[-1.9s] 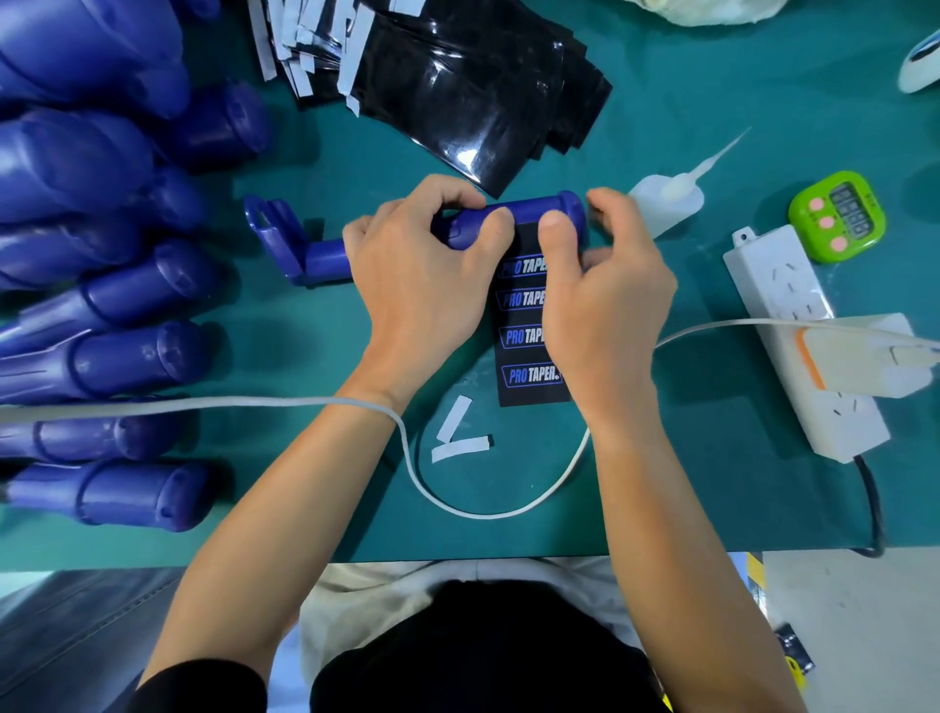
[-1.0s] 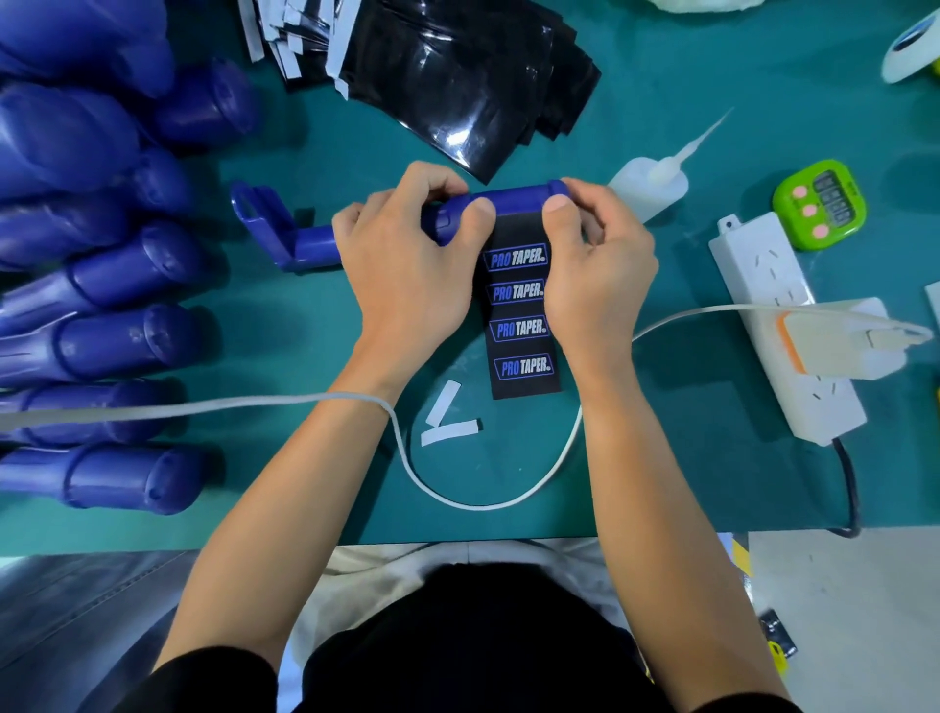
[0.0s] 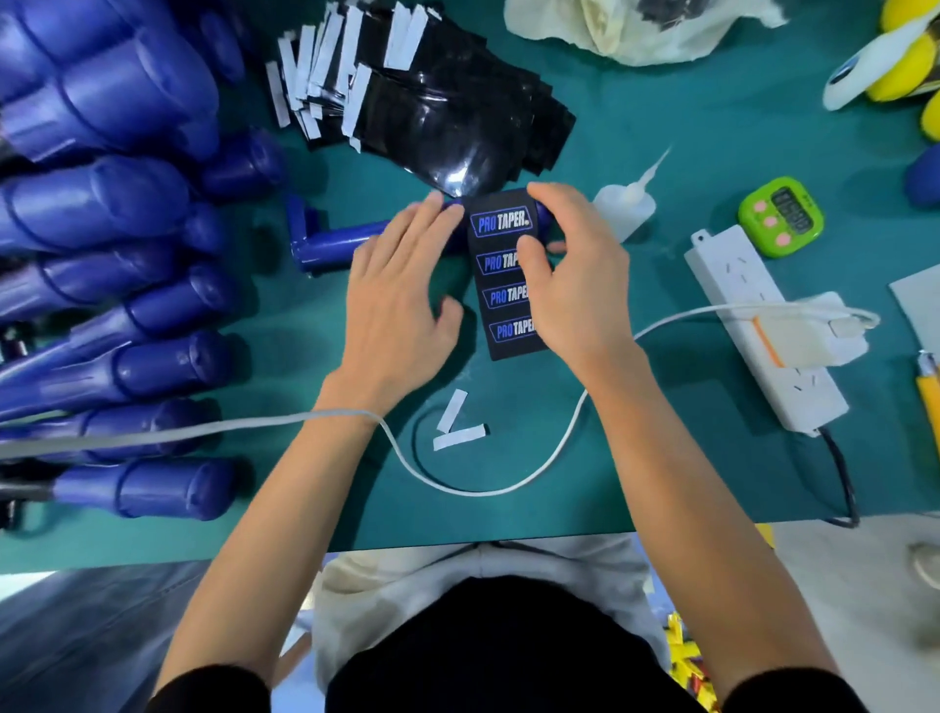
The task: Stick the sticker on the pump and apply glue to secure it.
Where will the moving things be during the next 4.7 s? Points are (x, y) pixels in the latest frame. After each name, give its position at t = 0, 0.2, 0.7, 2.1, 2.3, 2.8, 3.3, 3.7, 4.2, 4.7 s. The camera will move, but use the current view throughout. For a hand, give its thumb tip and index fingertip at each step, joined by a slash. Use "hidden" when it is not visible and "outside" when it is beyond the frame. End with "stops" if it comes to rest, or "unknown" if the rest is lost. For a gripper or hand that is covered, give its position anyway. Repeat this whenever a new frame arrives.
blue plastic pump: (419, 238) (422, 234) (428, 235) (429, 235) (423, 234) (431, 236) (421, 257) (475, 259) (481, 288) (460, 293)
black ProTaper sticker: (507, 275) (504, 273) (494, 272) (502, 264) (497, 265) (507, 259) (495, 225) (511, 164) (483, 204) (450, 198)
left hand: (439, 304)/(449, 213) (450, 270)/(459, 188) (458, 250)/(456, 208) (461, 254)/(457, 182) (457, 248)/(450, 174) (466, 253)/(458, 195) (461, 274)/(438, 197) (476, 232)/(499, 214) (463, 251)/(468, 209) (445, 239)/(448, 207)
right hand: (534, 243)/(533, 194) (537, 246)/(532, 198) (511, 244)/(552, 213) (524, 256)/(553, 195) (516, 253)/(558, 187) (528, 248)/(565, 188) (528, 225)/(563, 166) (512, 143)/(552, 96) (452, 166)/(493, 150) (461, 254)/(501, 203)

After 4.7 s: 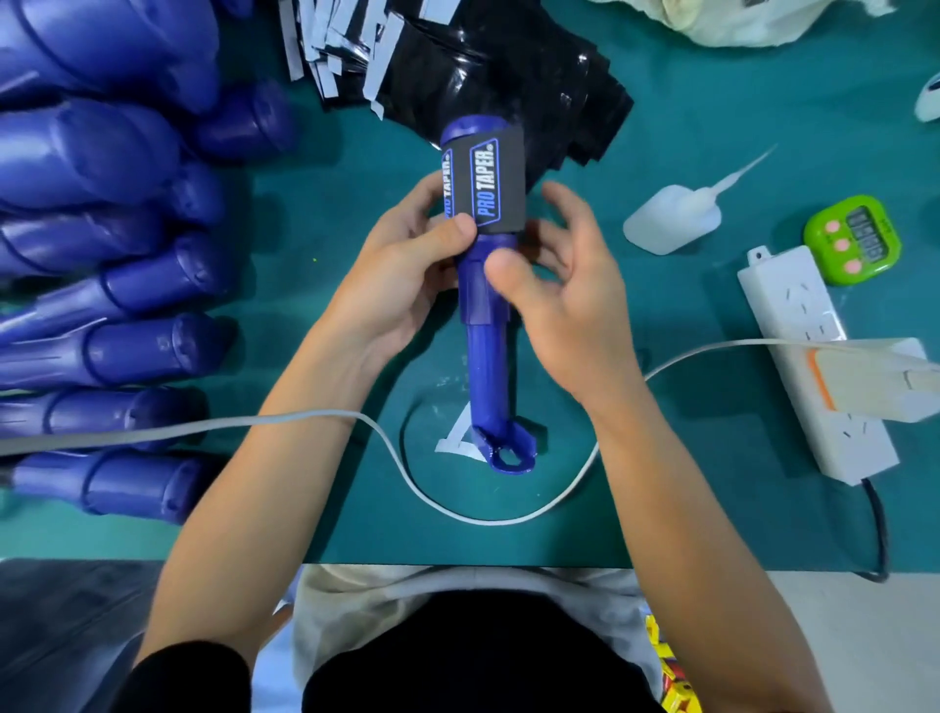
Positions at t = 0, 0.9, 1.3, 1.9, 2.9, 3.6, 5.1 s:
blue plastic pump: (482, 291) (563, 256) (564, 253) (561, 250) (579, 257) (557, 270) (569, 252)
black ProTaper sticker: (483, 182) (477, 252) (475, 252) (476, 250) (478, 258) (480, 251) (479, 248)
left hand: (474, 232)/(479, 192) (488, 294)/(460, 228) (489, 299)/(458, 230) (494, 291)/(462, 231) (480, 287)/(460, 237) (468, 275)/(458, 240) (465, 287)/(472, 218)
right hand: (493, 253)/(542, 193) (568, 288)/(523, 216) (516, 242)/(514, 213) (508, 238)/(518, 217) (543, 228)/(527, 210) (503, 260)/(514, 270) (796, 224)/(817, 199)

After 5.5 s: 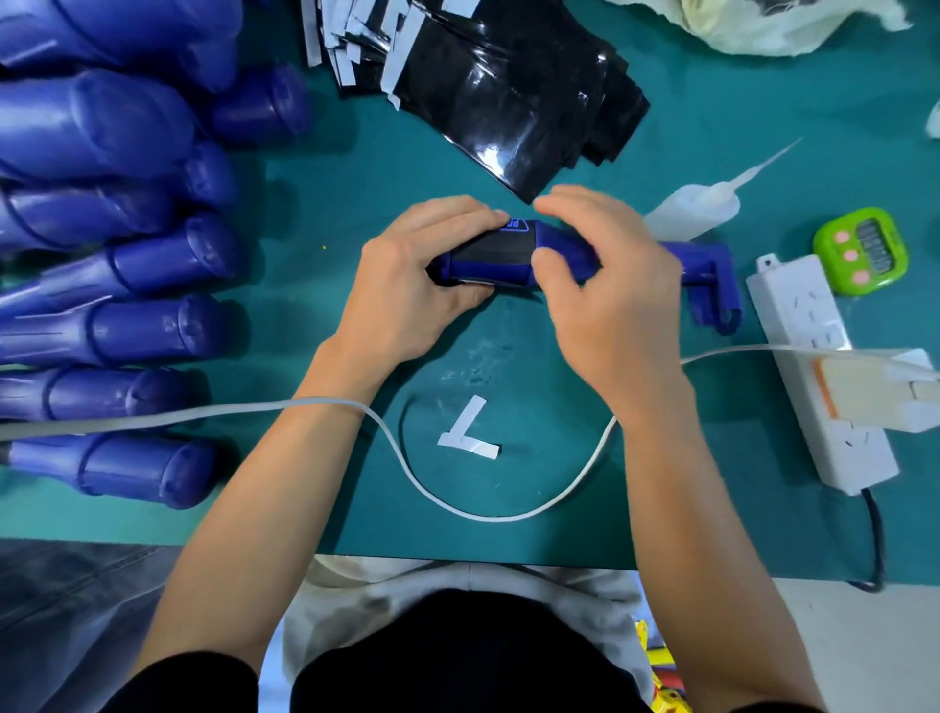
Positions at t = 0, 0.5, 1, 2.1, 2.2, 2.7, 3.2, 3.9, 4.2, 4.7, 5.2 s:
white glue bottle with long nozzle: (693, 210) (693, 210) (693, 210) (693, 210) (693, 210) (693, 210) (692, 209) (704, 184) (679, 271) (650, 351) (638, 353)
right hand: (556, 251)/(550, 217) (536, 255)/(529, 225) (542, 271)/(523, 216) (539, 250)/(526, 218) (535, 251)/(522, 218) (579, 253)/(556, 234) (685, 228)/(693, 178) (669, 210)/(703, 172) (662, 287)/(674, 247) (621, 354)/(654, 338) (610, 354)/(643, 341)

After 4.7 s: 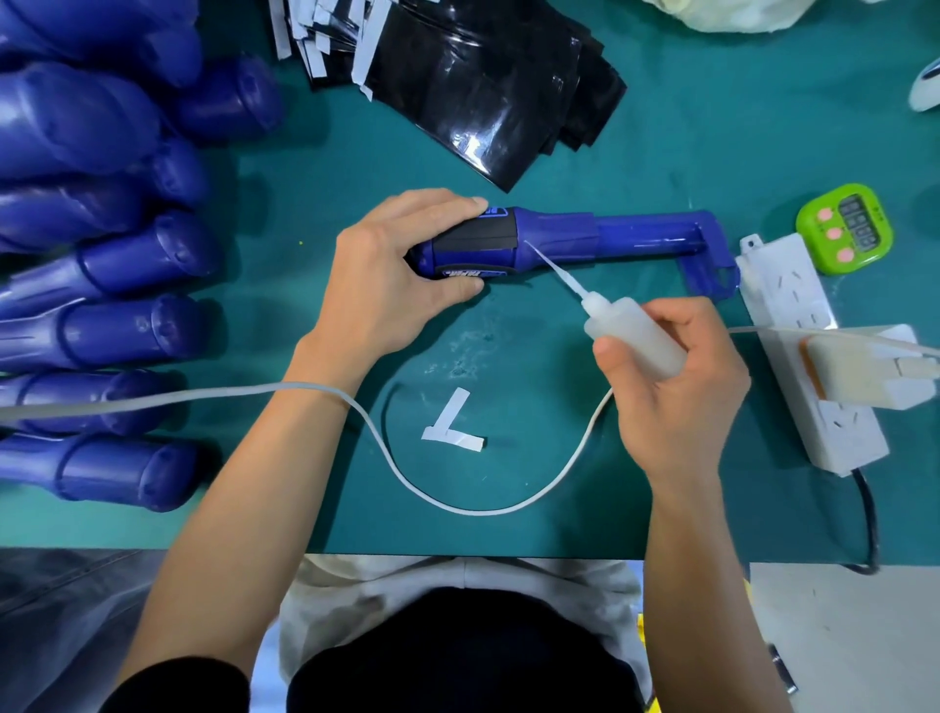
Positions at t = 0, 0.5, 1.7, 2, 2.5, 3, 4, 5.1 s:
white glue bottle with long nozzle: (632, 334) (619, 336) (618, 338) (618, 338) (618, 340) (617, 337) (635, 114) (635, 120)
right hand: (603, 339)/(636, 320) (592, 338)/(625, 324) (589, 341)/(621, 327) (591, 342)/(621, 331) (589, 345)/(618, 331) (589, 341)/(619, 327) (652, 145)/(649, 104) (524, 211)/(509, 196)

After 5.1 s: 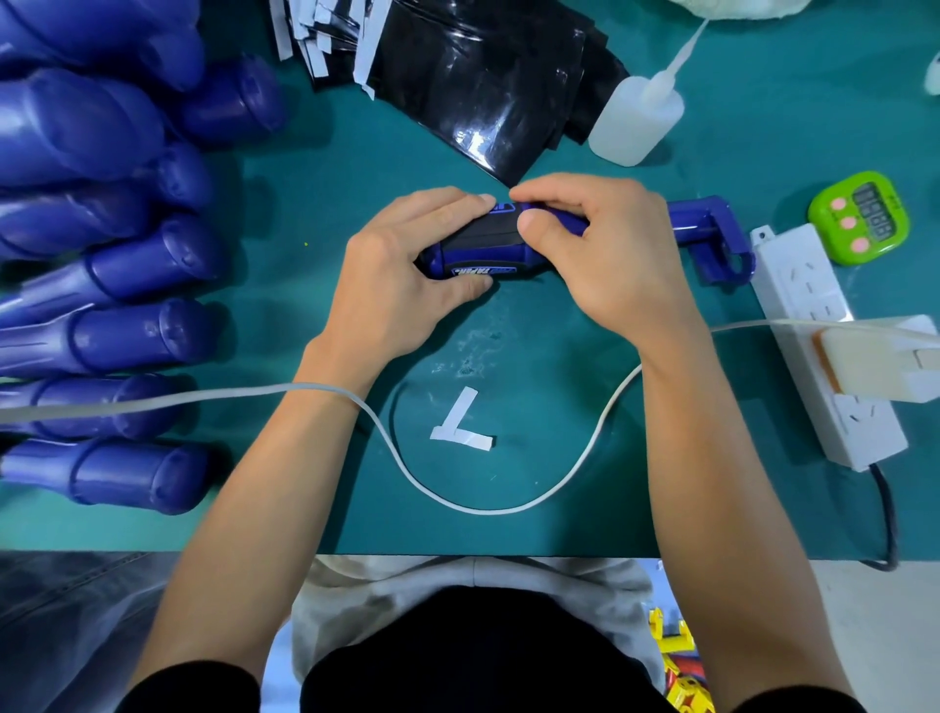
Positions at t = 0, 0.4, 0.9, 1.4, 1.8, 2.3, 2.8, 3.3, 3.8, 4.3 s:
blue plastic pump: (576, 225) (576, 229) (570, 231) (569, 232) (573, 247) (570, 233) stops
right hand: (529, 208)/(514, 193) (524, 220)/(514, 196) (527, 234)/(508, 206) (525, 233)/(506, 212) (532, 221)/(509, 206) (514, 233)/(508, 205) stops

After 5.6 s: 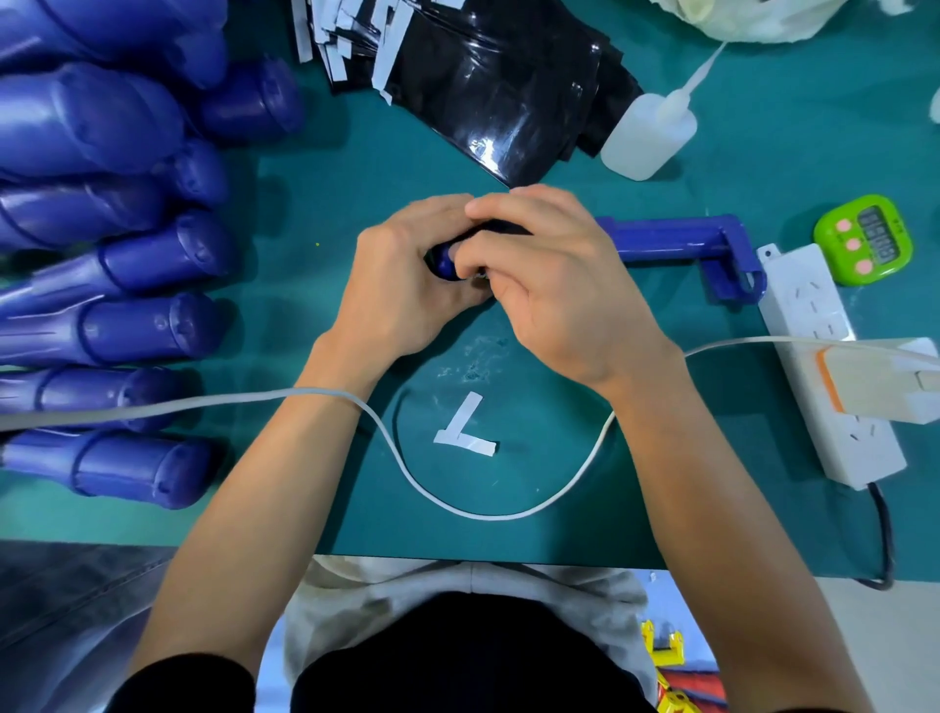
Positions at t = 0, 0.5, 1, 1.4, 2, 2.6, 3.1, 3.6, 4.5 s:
blue plastic pump: (605, 240) (580, 255) (584, 251) (584, 251) (583, 254) (581, 260) (584, 259) (581, 262) (592, 256)
black ProTaper sticker: (493, 232) (493, 250) (496, 247) (496, 245) (494, 243) (498, 248) stops
left hand: (482, 281)/(495, 229) (497, 287)/(497, 220) (490, 290)/(490, 211) (491, 287)/(491, 211) (491, 264)/(495, 215) (477, 261)/(495, 223) (474, 258)/(496, 227) (474, 252)/(496, 224) (493, 293)/(494, 223)
right hand: (510, 252)/(482, 263) (528, 265)/(535, 234) (532, 292)/(547, 225) (525, 268)/(541, 272) (529, 257)/(545, 268) (533, 252)/(554, 260) (530, 251)/(548, 263) (534, 251)/(547, 264) (605, 261)/(564, 246)

